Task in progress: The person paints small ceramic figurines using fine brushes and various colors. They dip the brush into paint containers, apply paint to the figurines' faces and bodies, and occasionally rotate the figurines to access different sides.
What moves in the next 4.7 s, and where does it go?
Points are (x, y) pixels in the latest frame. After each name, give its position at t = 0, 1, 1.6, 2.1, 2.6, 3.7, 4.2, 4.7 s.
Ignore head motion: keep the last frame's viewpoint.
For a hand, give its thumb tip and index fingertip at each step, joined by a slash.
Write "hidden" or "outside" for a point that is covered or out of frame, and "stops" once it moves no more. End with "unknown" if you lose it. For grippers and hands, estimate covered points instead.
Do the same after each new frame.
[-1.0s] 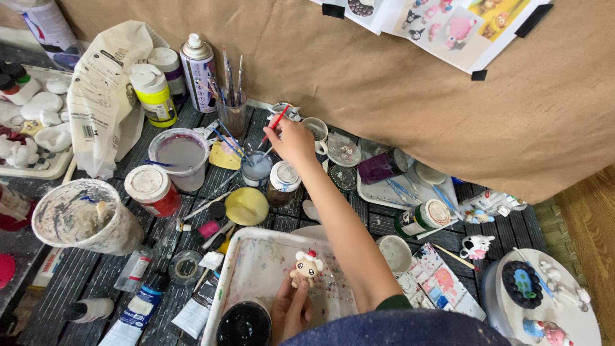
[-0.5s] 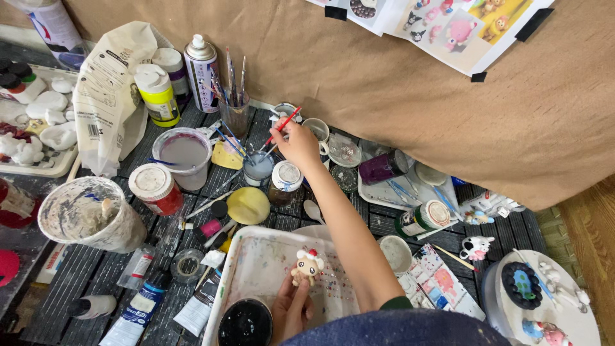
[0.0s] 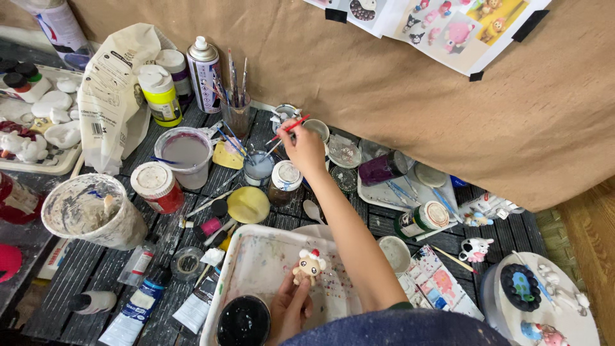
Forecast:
red-handled fine paintbrush: (286, 130) (334, 276) (342, 272) (334, 282) (408, 292) outside outside outside
tan bear figurine with white and red hat: (307, 266) outside outside outside outside outside stops
left hand: (307, 281)/(303, 262) outside/(330, 335) outside/(334, 341) outside/(332, 341) outside/(333, 334) outside/(358, 338) stops
right hand: (279, 131)/(283, 131) (319, 278)/(321, 282) (333, 272)/(332, 274) (318, 291)/(321, 287) (387, 286)/(384, 282) outside outside outside

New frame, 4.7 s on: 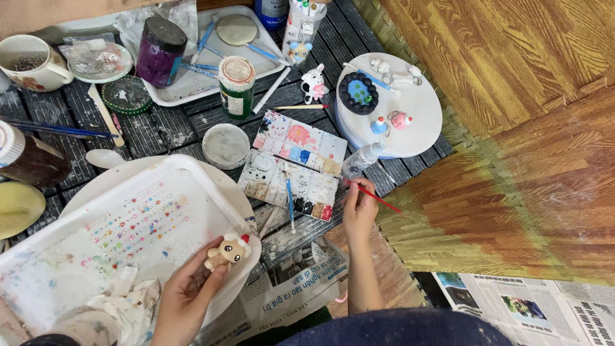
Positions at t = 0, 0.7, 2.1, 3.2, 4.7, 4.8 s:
red-handled fine paintbrush: (370, 194) (365, 175) (371, 169) (356, 159) (292, 243) (297, 244)
tan bear figurine with white and red hat: (228, 251) (228, 252) (227, 252) (228, 252) (207, 258) (207, 257)
left hand: (222, 271)/(220, 241) (223, 271)/(220, 242) (223, 272)/(219, 241) (224, 271)/(221, 241) (207, 279)/(200, 249) (206, 279)/(201, 250)
right hand: (354, 184)/(354, 182) (348, 169)/(350, 168) (354, 166)/(355, 166) (340, 158)/(345, 163) (266, 237)/(265, 241) (271, 242)/(268, 243)

